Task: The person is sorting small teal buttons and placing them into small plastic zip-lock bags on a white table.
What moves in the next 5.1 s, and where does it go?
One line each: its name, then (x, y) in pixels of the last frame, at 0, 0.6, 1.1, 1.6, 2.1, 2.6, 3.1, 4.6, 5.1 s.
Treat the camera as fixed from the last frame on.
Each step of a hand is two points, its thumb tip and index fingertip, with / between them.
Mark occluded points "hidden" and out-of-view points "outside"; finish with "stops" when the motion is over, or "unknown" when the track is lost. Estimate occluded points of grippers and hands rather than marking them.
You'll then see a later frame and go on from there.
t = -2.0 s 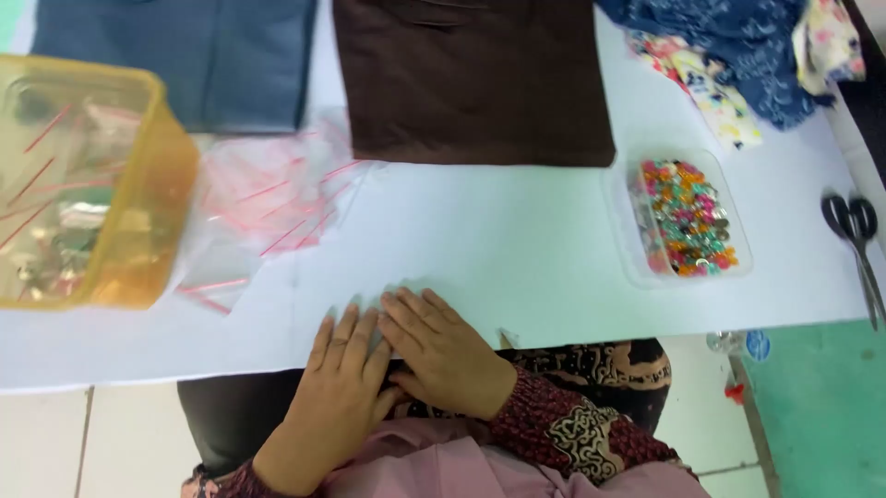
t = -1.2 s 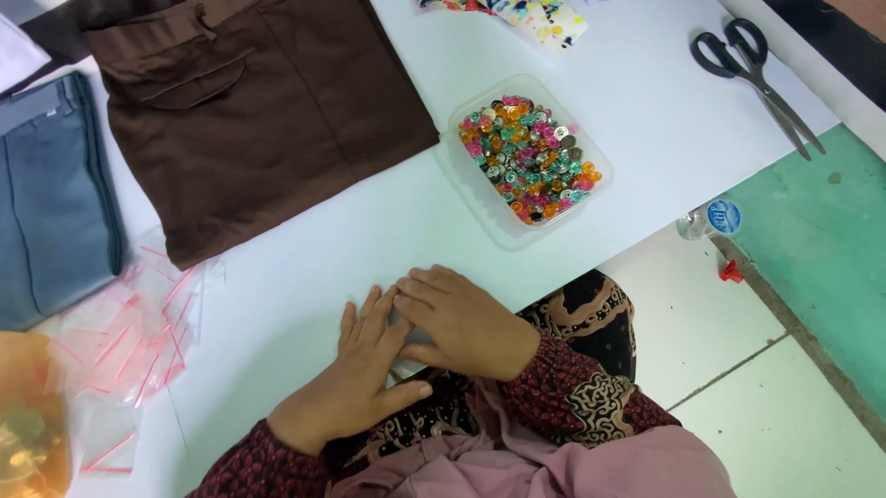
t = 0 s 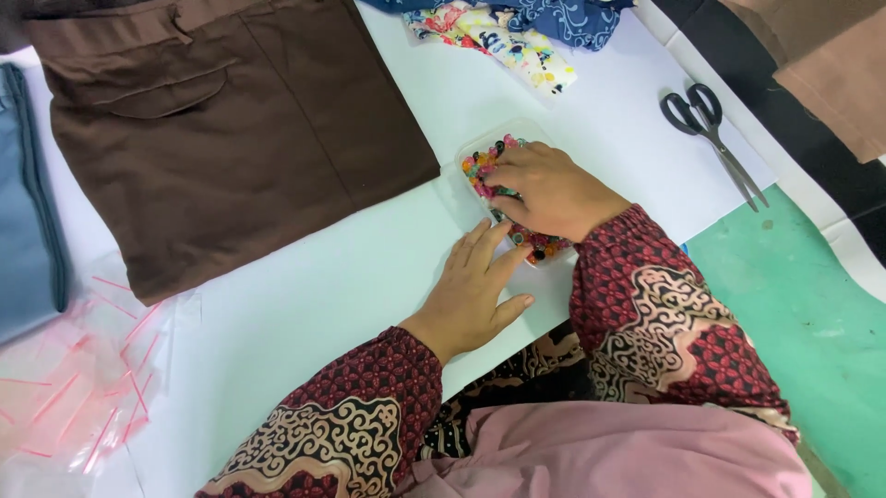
small teal button: hidden hidden hidden hidden hidden hidden hidden (488, 209) (398, 248)
left hand: (529, 296)/(527, 249) (523, 296)/(526, 249) (521, 298)/(527, 252) (518, 298)/(523, 255) (516, 300)/(524, 256) (517, 301)/(527, 256) (516, 300)/(523, 257) (486, 216)/(480, 201) (398, 256)/(400, 242)
right hand: (493, 199)/(488, 184) (478, 183)/(477, 163) (528, 164)/(516, 153) (500, 176)/(492, 173) (499, 167)/(494, 165) (509, 155)/(502, 154) (487, 174)/(477, 166) (543, 203)/(531, 193) (505, 206)/(498, 192)

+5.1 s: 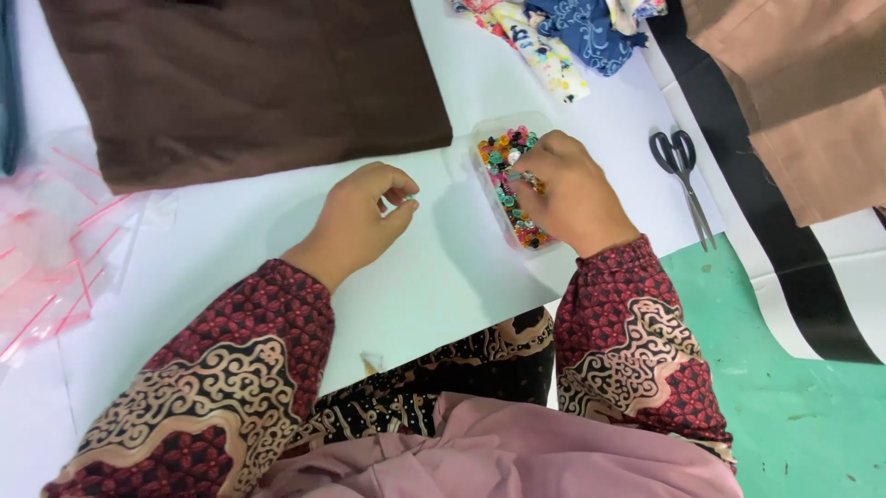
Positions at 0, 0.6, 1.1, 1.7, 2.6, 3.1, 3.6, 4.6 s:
small teal button: (410, 198) (302, 214) stops
small teal button: (514, 176) (313, 214) (317, 208) stops
small teal button: hidden hidden hidden hidden hidden (298, 175) (297, 199) (299, 201)
small teal button: hidden hidden hidden hidden hidden (331, 168) (322, 195) (321, 196)
left hand: (408, 205)/(413, 191) (301, 222)/(302, 216) (330, 210)/(334, 193) (497, 195)/(499, 190) (501, 186)/(501, 186) (296, 182)/(300, 169) (291, 202)/(299, 190) (419, 235)/(426, 230)
right hand: (517, 183)/(514, 169) (319, 218)/(325, 210) (460, 193)/(457, 180) (514, 206)/(513, 193) (546, 197)/(548, 184) (336, 173)/(331, 166) (326, 194)/(313, 191) (537, 192)/(528, 184)

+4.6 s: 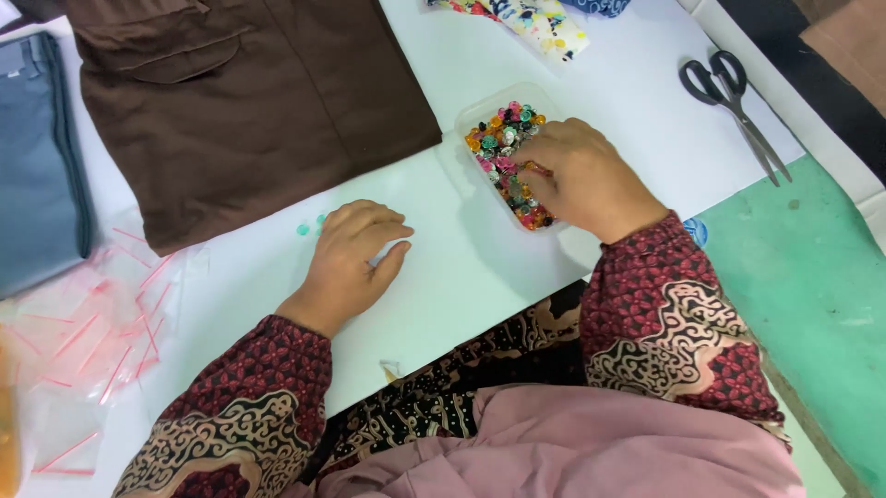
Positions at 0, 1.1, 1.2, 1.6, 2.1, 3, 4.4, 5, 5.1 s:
small teal button: hidden hidden hidden hidden (461, 192) (297, 243) (306, 241) stops
small teal button: hidden hidden hidden hidden (528, 174) (329, 218) stops
left hand: (405, 240)/(409, 235) (509, 197)/(509, 198) (508, 197)/(508, 198) (510, 190)/(507, 191) (445, 192)/(453, 189) (288, 245)/(288, 249) (521, 181)/(519, 183) (509, 169)/(511, 172) (514, 172)/(513, 171)
right hand: (521, 171)/(510, 164) (557, 190)/(551, 178) (557, 190)/(551, 179) (558, 184)/(554, 175) (530, 176)/(533, 170) (327, 221)/(325, 217) (565, 172)/(556, 158) (554, 175)/(550, 161) (552, 174)/(550, 161)

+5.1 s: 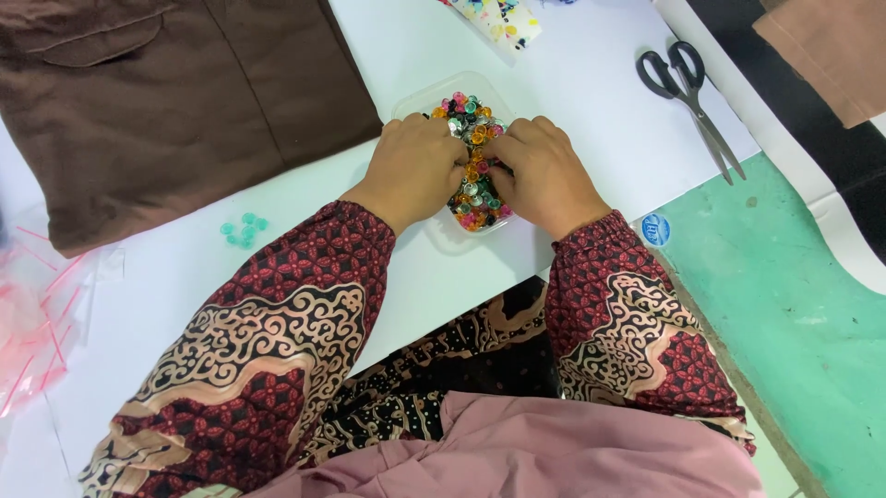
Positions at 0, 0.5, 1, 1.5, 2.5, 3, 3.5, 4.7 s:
small teal button: hidden hidden (257, 199) (200, 239) (213, 246) (215, 247) hidden hidden
small teal button: hidden hidden (405, 183) (224, 210) (249, 210) (246, 214) hidden hidden
left hand: (454, 168)/(454, 167) (455, 163)/(452, 159) (256, 203)/(252, 200) (190, 247)/(196, 237) (205, 258)/(202, 243) (205, 258)/(204, 239) (248, 259)/(246, 252) (507, 196)/(509, 197)
right hand: (494, 171)/(491, 157) (495, 170)/(490, 154) (405, 179)/(403, 178) (225, 211)/(218, 204) (265, 209)/(237, 206) (261, 210)/(236, 210) (284, 236)/(282, 239) (514, 172)/(509, 166)

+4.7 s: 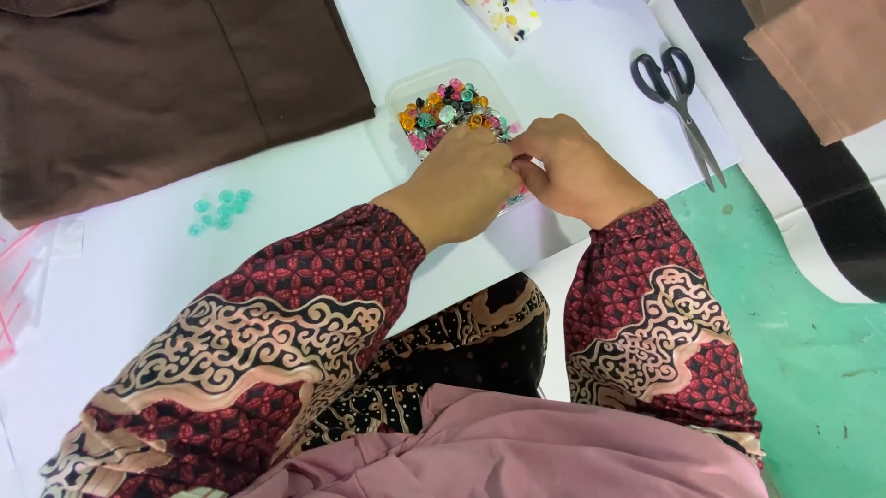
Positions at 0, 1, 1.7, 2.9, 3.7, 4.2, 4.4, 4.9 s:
small teal button: hidden (518, 192) (324, 229) (188, 218) hidden hidden hidden hidden
small teal button: hidden hidden (438, 160) (202, 200) hidden hidden hidden hidden
left hand: (503, 191)/(505, 193) (517, 189)/(511, 190) (318, 234)/(316, 223) (185, 231)/(185, 207) (179, 253)/(186, 241) (163, 257)/(172, 237) (96, 250)/(87, 230) outside
right hand: (512, 167)/(508, 161) (523, 153)/(508, 147) (448, 159)/(430, 150) (216, 195)/(187, 200) (225, 208)/(192, 221) (223, 179)/(186, 192) (179, 193)/(148, 201) outside

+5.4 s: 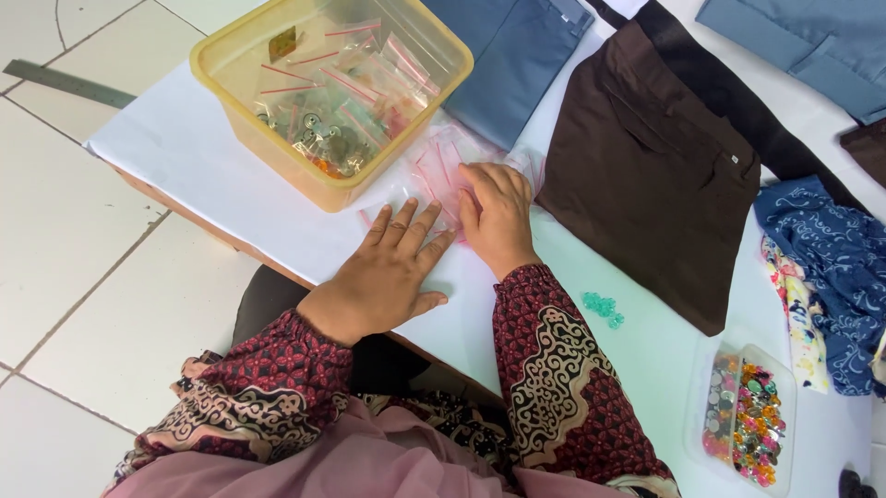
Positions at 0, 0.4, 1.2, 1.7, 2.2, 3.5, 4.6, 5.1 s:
small clear zip-lock bag with red strip: (457, 187) (477, 198) (874, 284) (804, 258) (853, 239) (814, 275) (851, 243) (849, 259)
left hand: (446, 299)/(447, 236) (449, 293)/(455, 231) outside (822, 237)/(843, 237) (812, 261)/(879, 235) (830, 293)/(832, 258) (818, 283)/(809, 264) (807, 270)/(808, 262)
right hand: (463, 192)/(461, 166) (486, 197)/(477, 186) (864, 288)/(871, 258) (831, 261)/(823, 253) (848, 266)/(847, 268) (811, 289)/(808, 282) (812, 270)/(815, 276) (802, 274)/(799, 284)

